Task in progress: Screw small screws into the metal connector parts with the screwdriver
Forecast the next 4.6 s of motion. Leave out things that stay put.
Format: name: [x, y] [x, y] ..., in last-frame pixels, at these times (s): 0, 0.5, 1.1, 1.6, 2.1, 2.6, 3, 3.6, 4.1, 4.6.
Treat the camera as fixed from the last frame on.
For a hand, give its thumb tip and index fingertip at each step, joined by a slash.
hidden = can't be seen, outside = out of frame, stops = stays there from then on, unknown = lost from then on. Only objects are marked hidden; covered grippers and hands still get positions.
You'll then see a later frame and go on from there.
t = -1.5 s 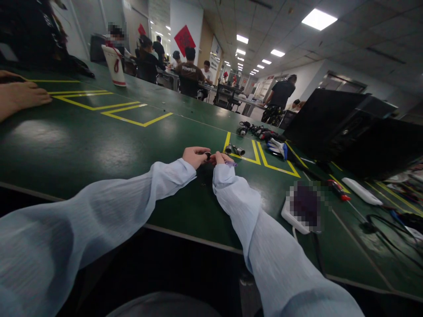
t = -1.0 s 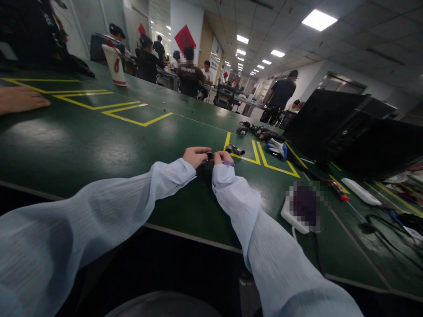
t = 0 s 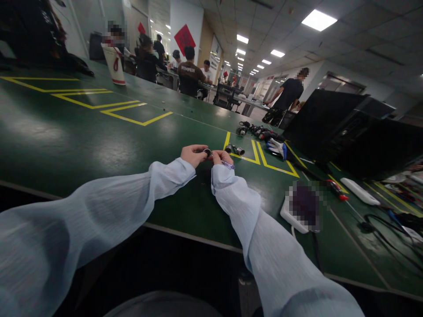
small cylindrical metal connector: [208, 152] [206, 153] [206, 154] [205, 153] [206, 154] [204, 154] [205, 153] [198, 150] [194, 147] [195, 147]
left hand: [210, 154]/[208, 148] [208, 152]/[208, 148] [208, 153]/[208, 148] [207, 153]/[207, 148] [207, 154]/[207, 149] [205, 154]/[207, 149] [208, 153]/[208, 148] [200, 149]/[200, 145] [195, 142]/[195, 141] [193, 144]/[196, 141]
right hand: [214, 152]/[212, 155] [212, 153]/[209, 155] [212, 153]/[210, 155] [212, 153]/[209, 155] [212, 154]/[209, 156] [210, 153]/[209, 155] [211, 152]/[211, 155] [208, 157]/[213, 170] [206, 161]/[213, 173] [203, 158]/[208, 173]

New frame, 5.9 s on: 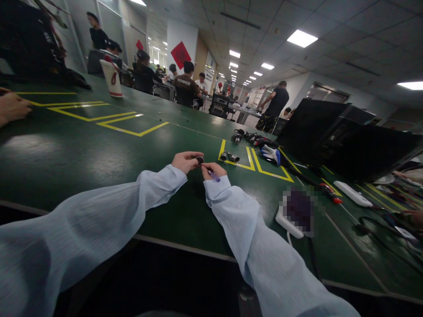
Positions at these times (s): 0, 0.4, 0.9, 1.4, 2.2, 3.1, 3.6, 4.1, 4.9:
small cylindrical metal connector: [200, 160] [200, 159] [199, 160] [193, 160] [194, 159] [201, 162] [200, 162] [199, 159] [189, 154]
left hand: [202, 162]/[203, 155] [202, 161]/[203, 155] [200, 162]/[202, 156] [194, 154]/[195, 154] [192, 153]/[194, 153] [203, 164]/[205, 158] [201, 162]/[205, 159] [200, 160]/[200, 155] [201, 160]/[192, 154]
right hand: [203, 167]/[199, 166] [204, 166]/[200, 165] [203, 167]/[202, 167] [202, 181]/[201, 182] [200, 169]/[202, 173] [205, 165]/[204, 165] [205, 165]/[202, 165] [208, 163]/[207, 163] [212, 162]/[208, 166]

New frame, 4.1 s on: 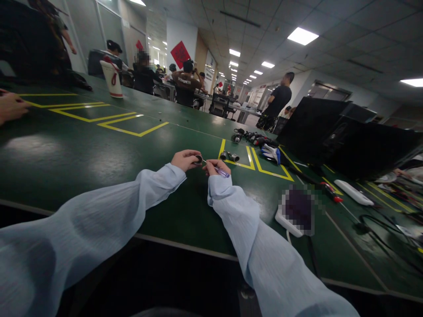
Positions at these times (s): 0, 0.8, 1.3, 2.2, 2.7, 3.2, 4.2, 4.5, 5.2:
small cylindrical metal connector: [199, 158] [189, 154] [191, 160] [194, 166] [194, 167] [194, 165] [193, 164] [194, 166] [195, 167]
purple-handled screwdriver: [217, 170] [215, 168] [209, 167] [207, 168] [207, 171] stops
left hand: [200, 160]/[200, 155] [200, 159]/[192, 154] [202, 166]/[195, 164] [200, 170]/[195, 169] stops
right hand: [207, 162]/[206, 163] [212, 162]/[207, 166] stops

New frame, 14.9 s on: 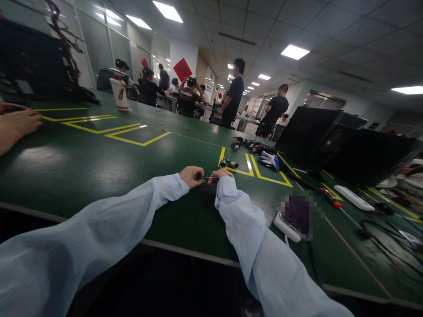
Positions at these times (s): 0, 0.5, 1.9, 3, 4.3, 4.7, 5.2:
small cylindrical metal connector: [198, 176] [197, 173] [196, 172] [192, 168] [179, 155] [156, 144] [164, 146]
left hand: [204, 181]/[201, 180] [206, 179]/[200, 177] [204, 177]/[199, 176] [205, 172]/[197, 172] [191, 154]/[186, 157] [166, 144]/[161, 144] [171, 149]/[166, 146]

